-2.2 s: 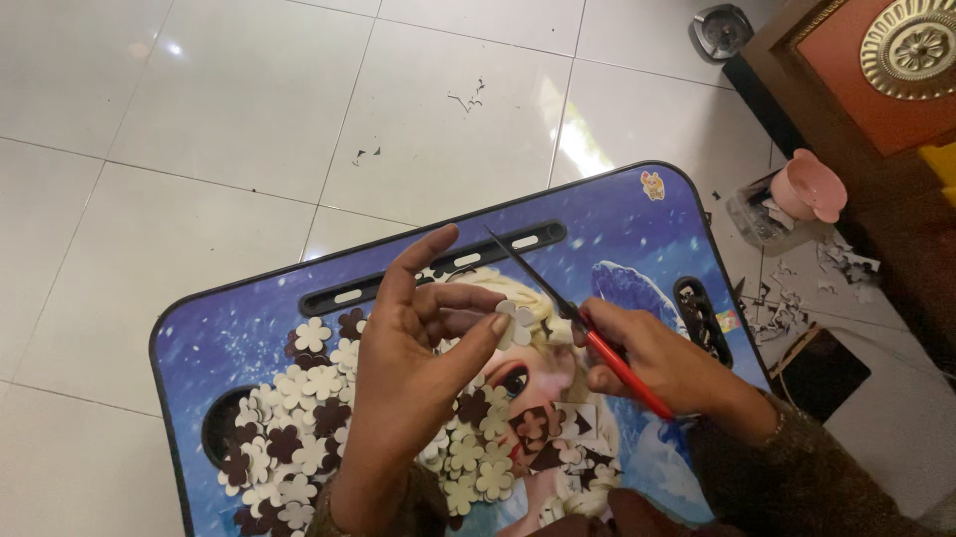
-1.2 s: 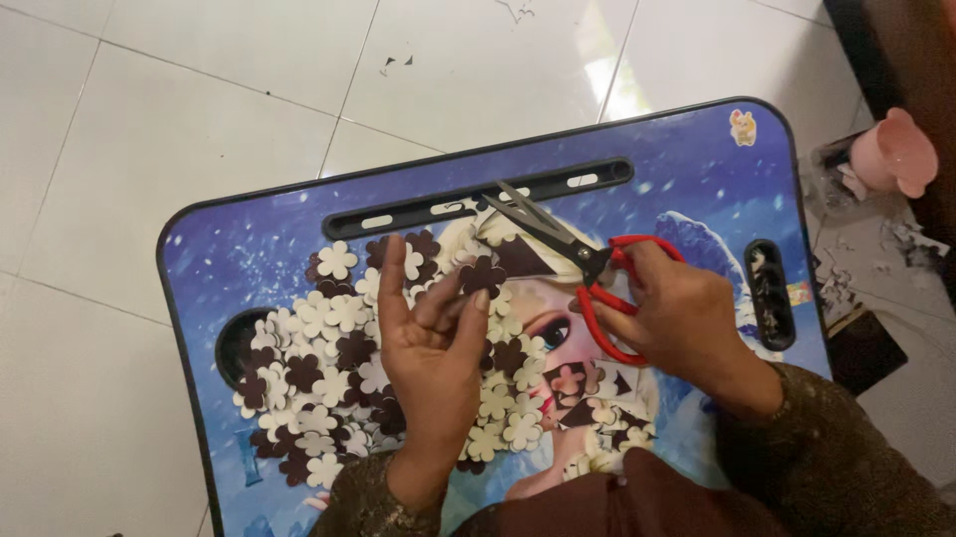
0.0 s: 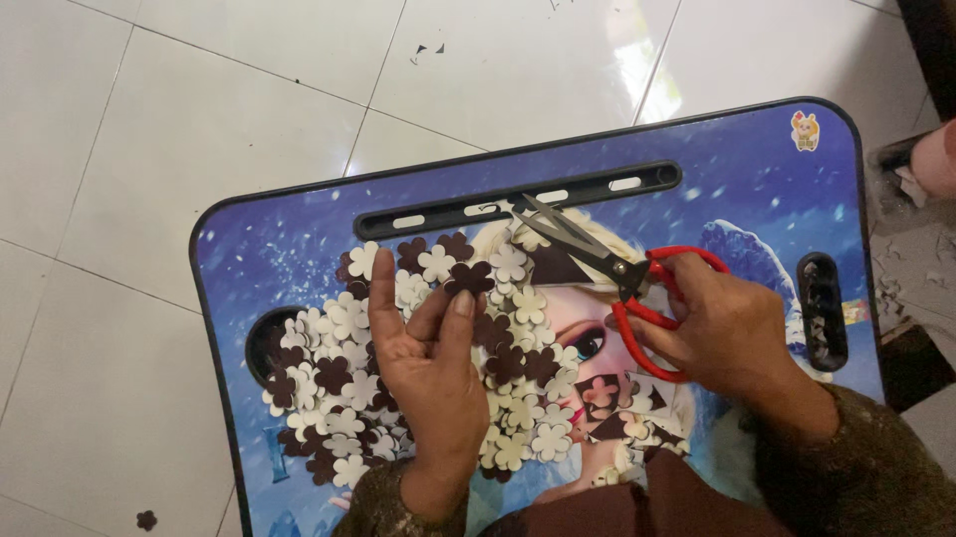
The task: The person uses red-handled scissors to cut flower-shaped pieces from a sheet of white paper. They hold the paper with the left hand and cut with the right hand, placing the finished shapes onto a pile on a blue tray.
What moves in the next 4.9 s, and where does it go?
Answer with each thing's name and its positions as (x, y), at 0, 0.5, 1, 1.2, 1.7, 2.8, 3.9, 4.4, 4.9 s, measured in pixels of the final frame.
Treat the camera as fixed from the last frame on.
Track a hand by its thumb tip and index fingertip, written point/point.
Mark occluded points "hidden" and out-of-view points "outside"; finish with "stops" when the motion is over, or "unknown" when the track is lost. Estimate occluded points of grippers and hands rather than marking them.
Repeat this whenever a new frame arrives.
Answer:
red-handled scissors: (627, 276) (630, 279) (672, 261) (671, 266) (683, 265) (880, 283) (685, 371) (686, 370) (689, 362)
white paper piece with brown back: (554, 267) (554, 267) (568, 274) (563, 286) (625, 308) (653, 330) (578, 262) (587, 276) (586, 276)
left hand: (463, 302)/(386, 253) (453, 307)/(409, 265) (570, 288)/(573, 246) (572, 307)/(573, 277) (676, 370)/(659, 344) (655, 357)/(656, 338) (572, 318)/(532, 269) (597, 326)/(547, 261) (531, 313)/(545, 242)
right hand: (615, 321)/(663, 280) (622, 322)/(670, 286) (655, 303)/(694, 270) (655, 306)/(692, 268) (664, 311)/(696, 282) (774, 375)/(801, 295) (761, 520)/(605, 304) (722, 508)/(614, 291) (753, 499)/(608, 287)

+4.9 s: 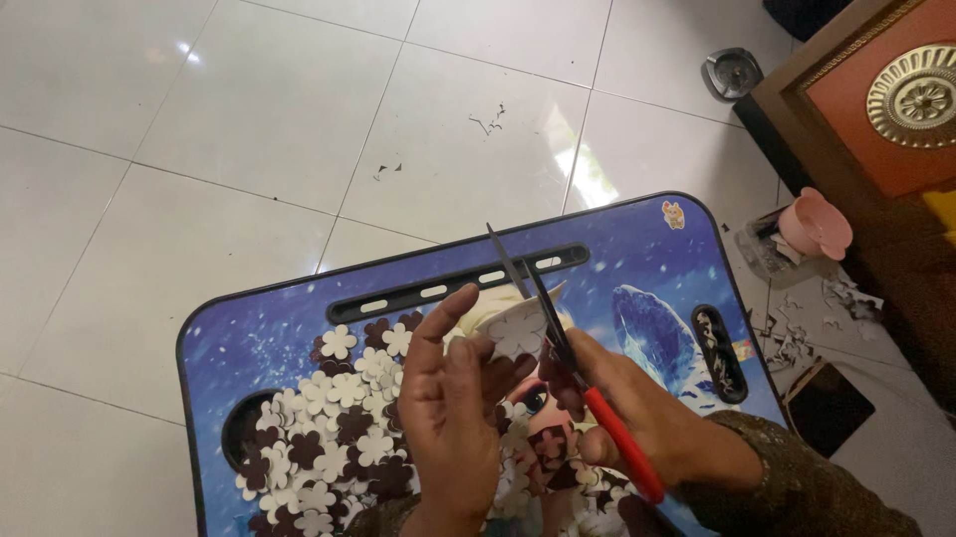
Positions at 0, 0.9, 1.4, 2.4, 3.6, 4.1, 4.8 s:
white paper piece with brown back: (517, 328) (508, 325) (502, 332) (502, 336) (529, 346) (537, 340) (530, 334)
left hand: (461, 344)/(470, 295) (503, 341)/(462, 286) (499, 349)/(446, 283) (477, 355)/(404, 271) (524, 361)/(482, 293) (549, 359)/(533, 342) (539, 356)/(524, 339)
right hand: (597, 434)/(525, 328) (603, 439)/(551, 383) (600, 436)/(534, 369) (607, 459)/(573, 397) (639, 431)/(521, 341) (606, 430)/(519, 338) (599, 433)/(517, 353)

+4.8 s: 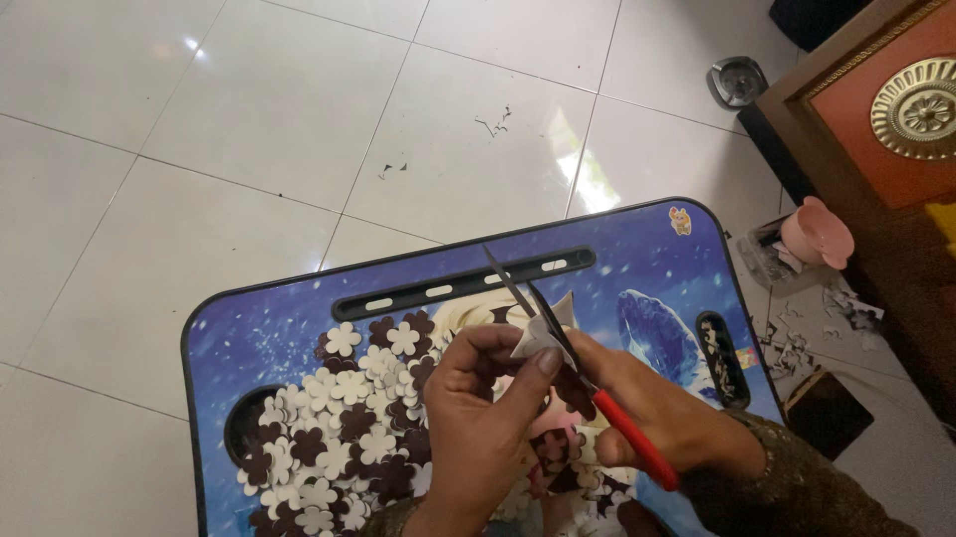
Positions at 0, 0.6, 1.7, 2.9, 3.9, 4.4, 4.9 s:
red-handled scissors: (575, 368) (571, 369) (627, 410) (622, 404) stops
white paper piece with brown back: (538, 337) (532, 341) (592, 382) (584, 376) (575, 373) stops
left hand: (547, 359)/(532, 342) (532, 349)/(515, 329) (589, 383)/(581, 359) (572, 375)/(560, 342) (557, 368)/(538, 324) (563, 365)/(549, 334) (558, 366)/(543, 334)
right hand: (610, 437)/(524, 355) (592, 441)/(535, 362) (668, 473)/(601, 372) (661, 471)/(617, 377) (641, 464)/(581, 392) (641, 465)/(595, 392) (659, 462)/(593, 394)

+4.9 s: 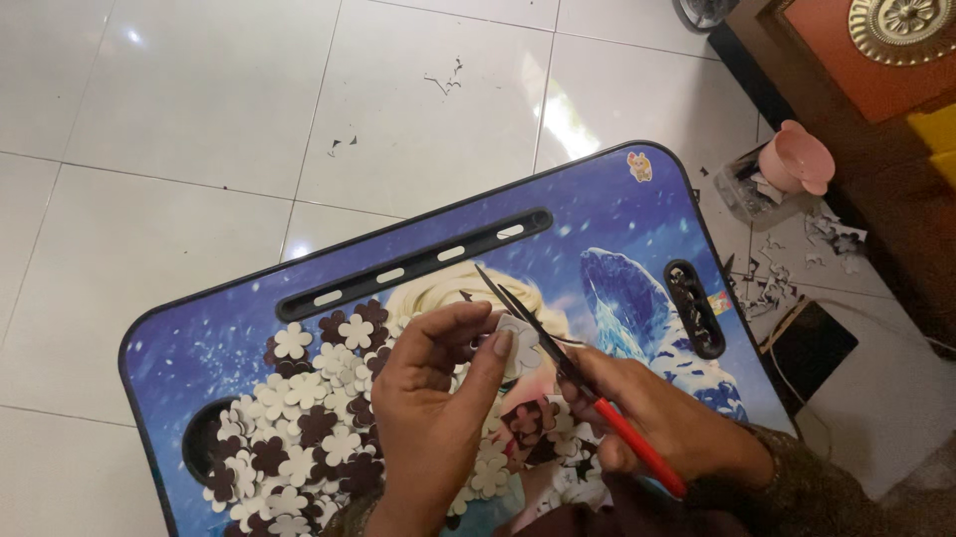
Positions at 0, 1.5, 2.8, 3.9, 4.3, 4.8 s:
white paper piece with brown back: (520, 345) (498, 340) (521, 326) (517, 325) stops
left hand: (501, 344)/(483, 311) (477, 329)/(430, 278) (523, 339)/(505, 314) (513, 338)/(501, 307) (501, 336)/(492, 307) (495, 332)/(483, 305)
right hand: (606, 439)/(552, 362) (612, 451)/(591, 403) (599, 431)/(560, 358) (598, 433)/(555, 363) (604, 438)/(553, 373) (594, 447)/(549, 364)

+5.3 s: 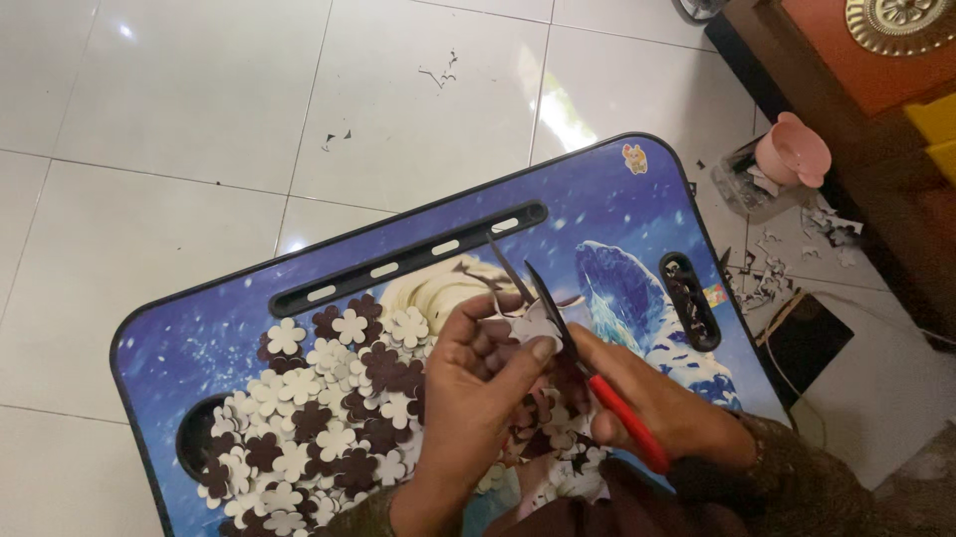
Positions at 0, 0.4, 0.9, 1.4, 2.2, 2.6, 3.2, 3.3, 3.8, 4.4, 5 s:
red-handled scissors: (575, 358) (574, 359) (576, 357) (565, 357) (572, 356) (568, 358) (564, 365) (562, 362) (556, 362) (570, 354) (567, 358)
white paper piece with brown back: (536, 327) (539, 328) (542, 326) (531, 329) (531, 334) (519, 334) (499, 329) (497, 323) (470, 307) (514, 319) (507, 319)
left hand: (537, 347)/(516, 306) (537, 339)/(527, 336) (540, 340)/(527, 340) (519, 325)/(509, 315) (513, 331)/(495, 296) (505, 329)/(487, 295) (484, 328)/(463, 298) (491, 322)/(463, 293) (479, 314)/(455, 286) (520, 333)/(500, 300) (501, 329)/(479, 291)
right hand: (599, 423)/(539, 337) (601, 414)/(536, 322) (593, 419)/(541, 319) (583, 426)/(553, 366) (597, 424)/(559, 328) (603, 417)/(541, 345) (600, 432)/(582, 398) (597, 424)/(566, 391) (583, 429)/(529, 352) (590, 417)/(556, 326) (603, 425)/(544, 347)

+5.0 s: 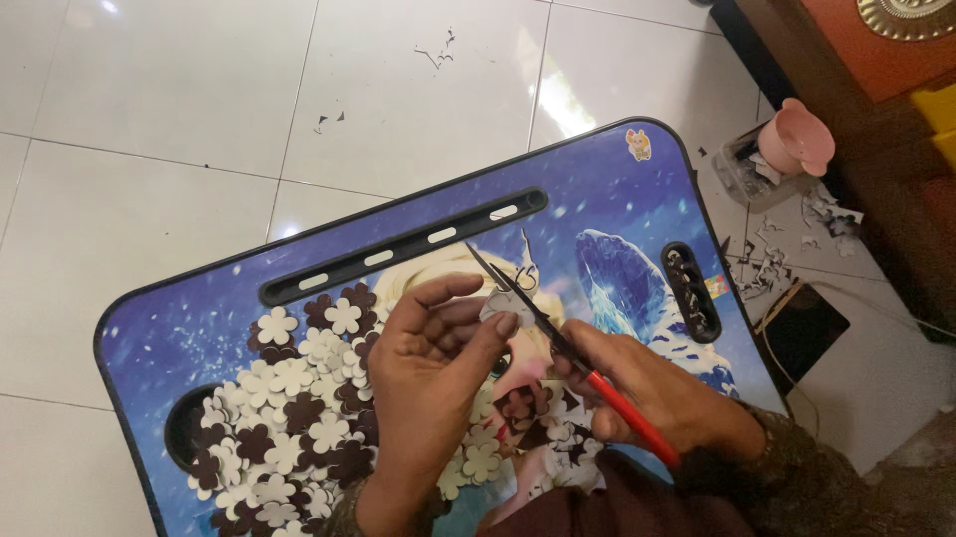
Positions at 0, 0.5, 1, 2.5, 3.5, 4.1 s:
white paper piece with brown back: (506, 310) (502, 307) (496, 306) (536, 329) (517, 333) (498, 326)
left hand: (500, 321)/(477, 281) (477, 314)/(447, 272) (469, 308)/(442, 271) (528, 325)/(519, 309) (516, 330)/(498, 299) (490, 318)/(450, 274)
right hand: (605, 422)/(543, 339) (596, 425)/(571, 371) (597, 434)/(575, 387) (601, 421)/(552, 365) (604, 421)/(550, 349) (601, 438)/(571, 379)

